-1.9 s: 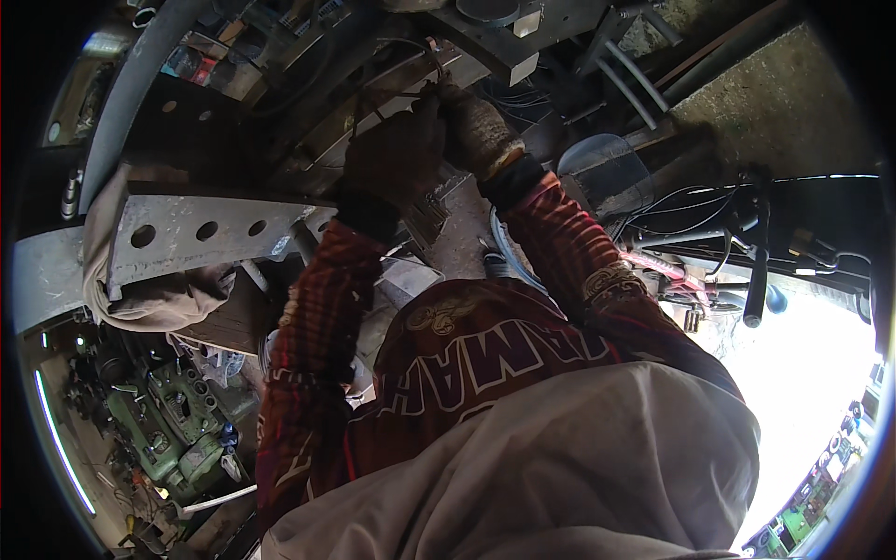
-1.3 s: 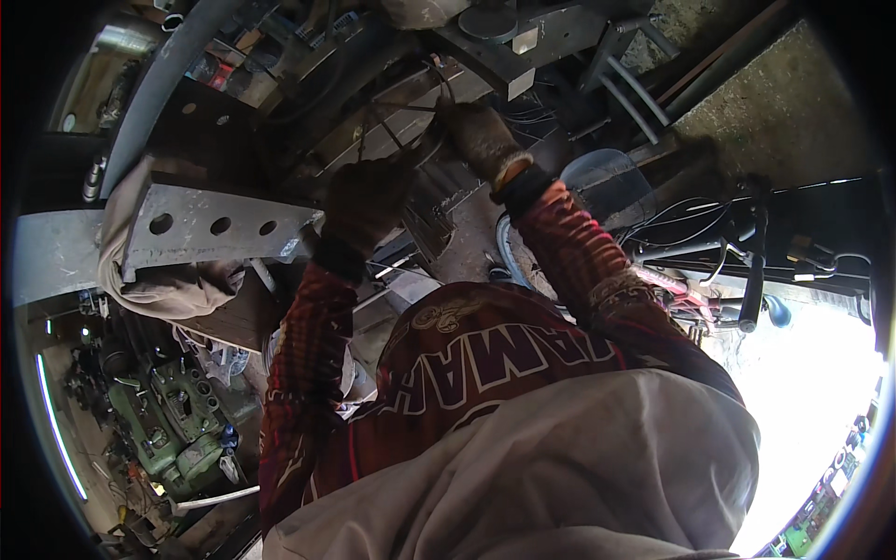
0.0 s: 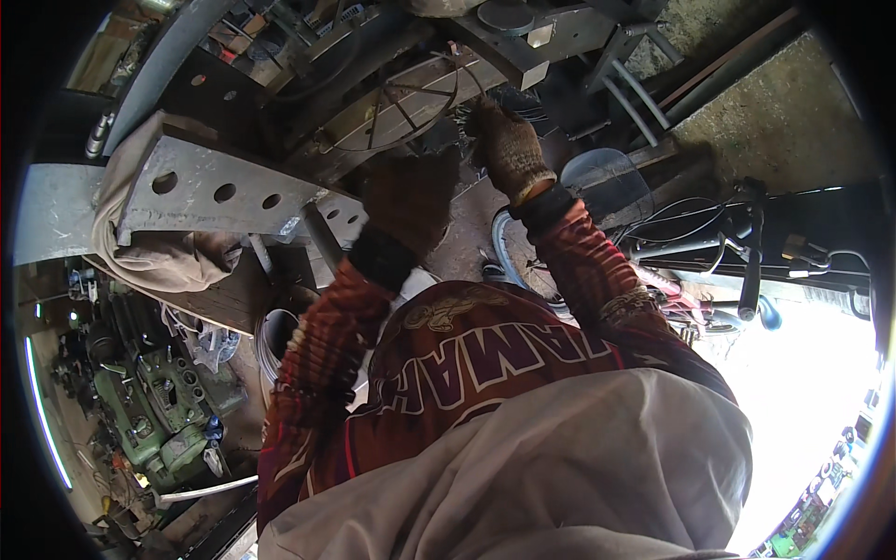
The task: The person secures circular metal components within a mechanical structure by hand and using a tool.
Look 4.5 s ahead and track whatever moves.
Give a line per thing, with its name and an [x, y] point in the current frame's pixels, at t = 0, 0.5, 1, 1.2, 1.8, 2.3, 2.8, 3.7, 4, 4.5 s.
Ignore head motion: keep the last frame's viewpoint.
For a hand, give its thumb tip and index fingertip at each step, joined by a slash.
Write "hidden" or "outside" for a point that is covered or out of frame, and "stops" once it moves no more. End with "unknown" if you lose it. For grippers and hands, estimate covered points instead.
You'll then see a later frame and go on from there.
thin metal rod: [473, 81] [463, 93] [405, 180] [379, 226] [268, 324] hidden hidden hidden hidden hidden
left hand: [447, 184]/[440, 158] [416, 172]/[413, 159] [433, 170]/[427, 167] [375, 254]/[373, 231] [273, 366]/[267, 354] [327, 271]/[299, 238] [364, 122]/[366, 99] [366, 121]/[366, 96] [372, 121]/[372, 96] [374, 124]/[371, 98]
right hand: [478, 104]/[468, 122] [453, 126]/[453, 121] [470, 138]/[460, 110] [387, 219]/[385, 191] [383, 249]/[385, 253] [453, 246]/[452, 258] [453, 188]/[466, 193] [467, 190]/[468, 199] [471, 187]/[474, 194] [476, 210]/[480, 211]

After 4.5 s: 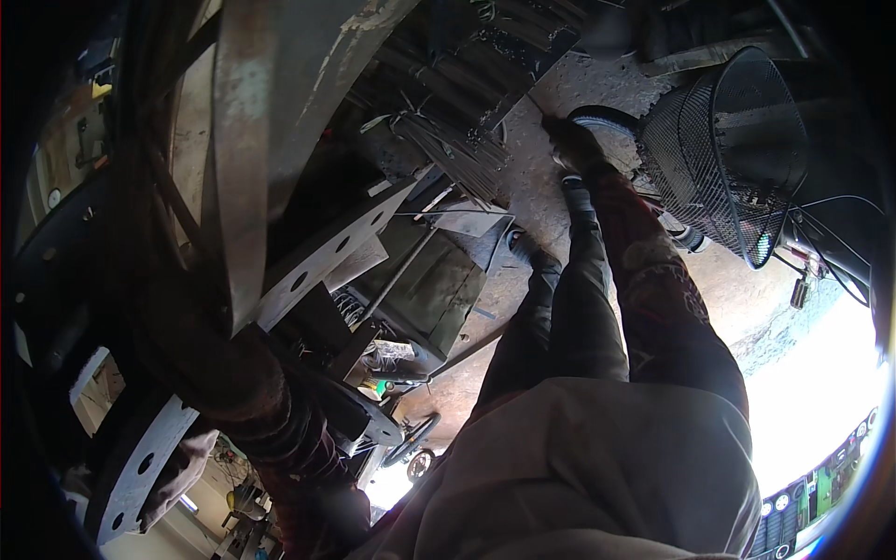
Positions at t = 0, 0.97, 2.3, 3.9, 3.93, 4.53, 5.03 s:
thin metal rod: [540, 112] [755, 215] outside outside outside hidden hidden
left hand: [186, 215]/[153, 135] [240, 81]/[204, 35] [159, 79]/[204, 66] [184, 81]/[206, 56] [183, 83]/[206, 58] [170, 102]/[184, 69] [163, 95]/[185, 69]
right hand: [549, 119]/[553, 116] [671, 343]/[666, 299] [798, 307]/[719, 258] [376, 103]/[378, 88] [316, 132]/[338, 101] [365, 162]/[348, 102] [316, 55]/outside

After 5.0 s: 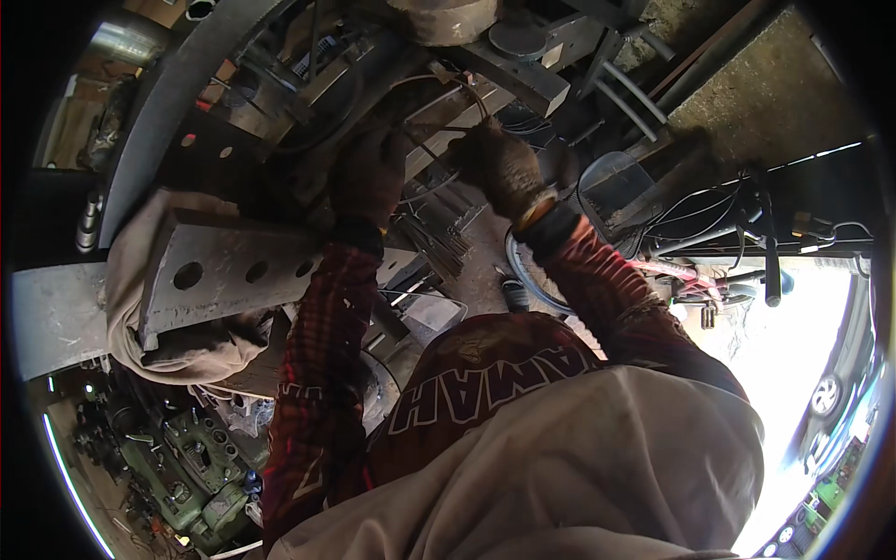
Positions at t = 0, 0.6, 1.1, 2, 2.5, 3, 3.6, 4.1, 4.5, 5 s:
thin metal rod: [473, 95] [474, 94] [487, 187] [512, 139] [514, 136] [492, 114] [475, 100] stops
left hand: [399, 134]/[391, 131] [399, 137]/[387, 129] [474, 223]/[466, 213] [522, 229]/[513, 197] [528, 224]/[517, 179] [492, 222]/[500, 194] [456, 201]/[454, 174] [484, 175]/[478, 162] [457, 180]/[458, 155] [490, 164]/[481, 136]
right hand: [453, 151]/[452, 137] [474, 117]/[462, 131] [485, 269]/[488, 234] [520, 195]/[512, 181] [525, 180]/[514, 170] [477, 138]/[446, 144] [477, 104]/[461, 122] [497, 111]/[463, 124] [459, 157]/[456, 140] [477, 126]/[456, 136]

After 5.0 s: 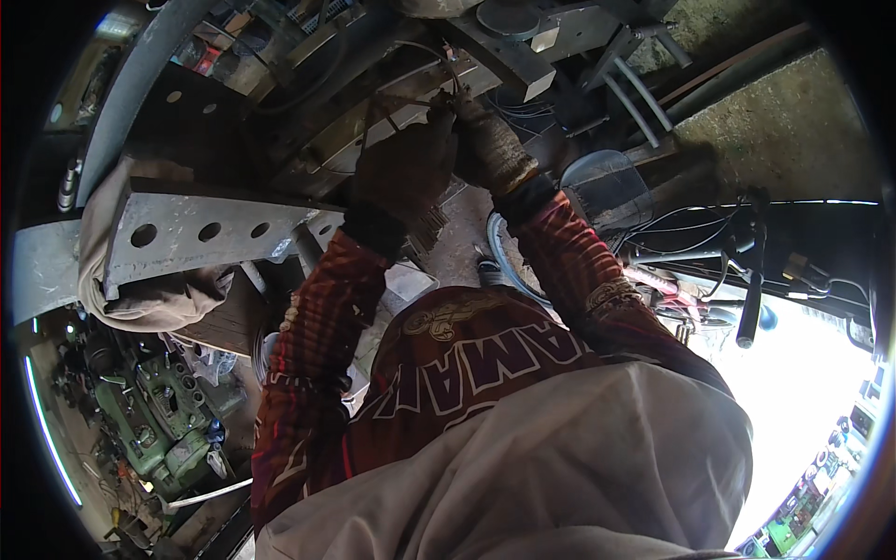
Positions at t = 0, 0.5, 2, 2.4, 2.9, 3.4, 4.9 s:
thin metal rod: [452, 76] [447, 68] [486, 98] [459, 106] [330, 251] [251, 381] hidden
left hand: [456, 139]/[452, 110] [446, 145]/[442, 121] [461, 206]/[454, 188] [384, 192]/[401, 164] [446, 194]/[446, 172] [279, 392]/[265, 377] [368, 129]/[375, 104]
right hand: [455, 100]/[433, 108] [447, 123]/[446, 102] [481, 158]/[477, 140] [429, 161]/[435, 140] [474, 153]/[467, 126] [377, 259]/[376, 254] [468, 186]/[472, 181]

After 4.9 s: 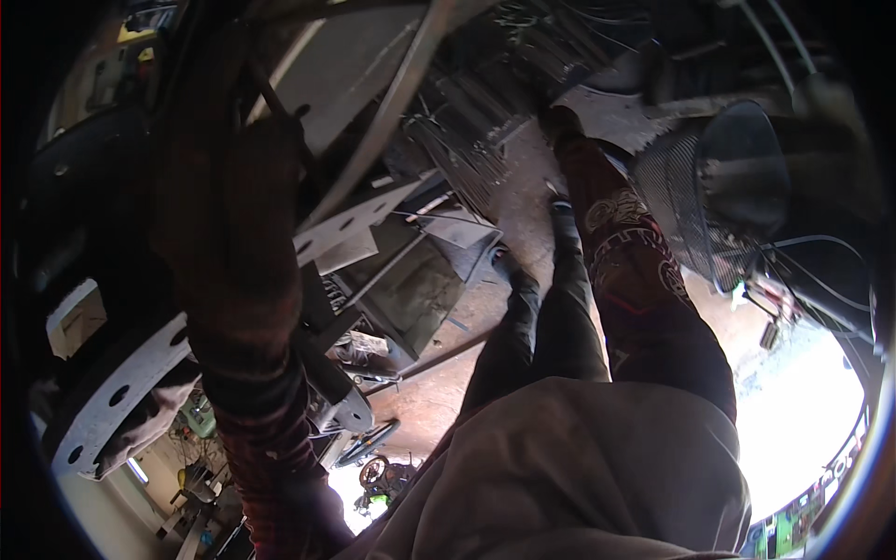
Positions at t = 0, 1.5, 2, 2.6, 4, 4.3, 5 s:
thin metal rod: hidden [534, 151] [629, 247] [635, 76] [560, 16] [573, 51] [584, 47]
left hand: [260, 119]/[252, 58] [324, 118]/[249, 55] [634, 337]/[633, 285] [395, 145]/[227, 2] [255, 42]/[266, 5] [244, 41]/[260, 9] [249, 67]/[260, 22]
right hand: [534, 112]/[539, 106] [544, 219]/[535, 220] [570, 397]/[573, 383] [662, 320]/[680, 253] [628, 169]/[612, 119] [622, 166]/[604, 115] [659, 165]/[624, 126]

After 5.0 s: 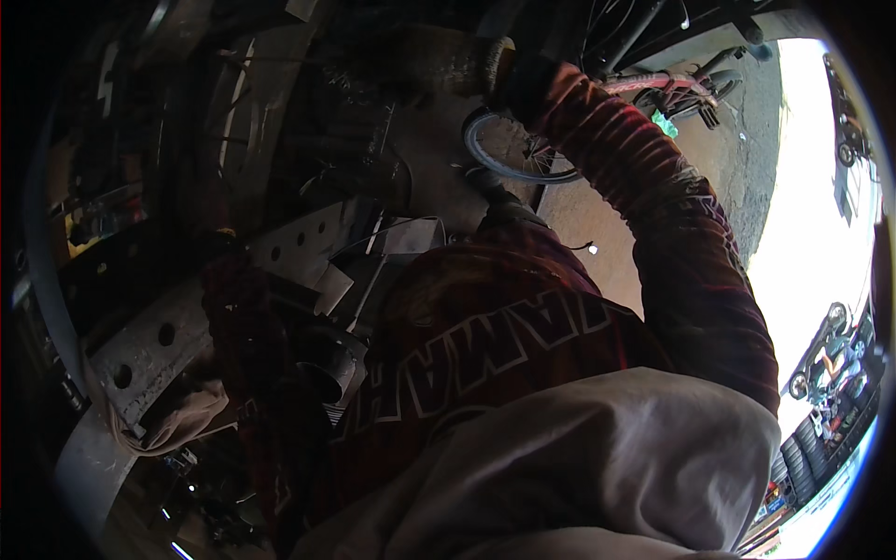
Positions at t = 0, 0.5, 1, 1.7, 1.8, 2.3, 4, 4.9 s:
thin metal rod: [308, 62] [317, 50] [299, 58] [289, 72] [276, 74] [272, 64] [254, 55] [273, 79]
left hand: [204, 168]/[201, 142] [215, 139]/[203, 131] [208, 132]/[198, 132] [212, 132]/[208, 136] [213, 133]/[210, 135] [211, 133]/[205, 134] [206, 133]/[199, 119] [303, 107]/[290, 101]
right hand: [360, 67]/[357, 70] [378, 52]/[380, 54] [361, 74]/[361, 79] [327, 118]/[316, 111] [299, 131]/[287, 114] [313, 130]/[294, 106] [269, 124]/[267, 115] [310, 167]/[311, 143]

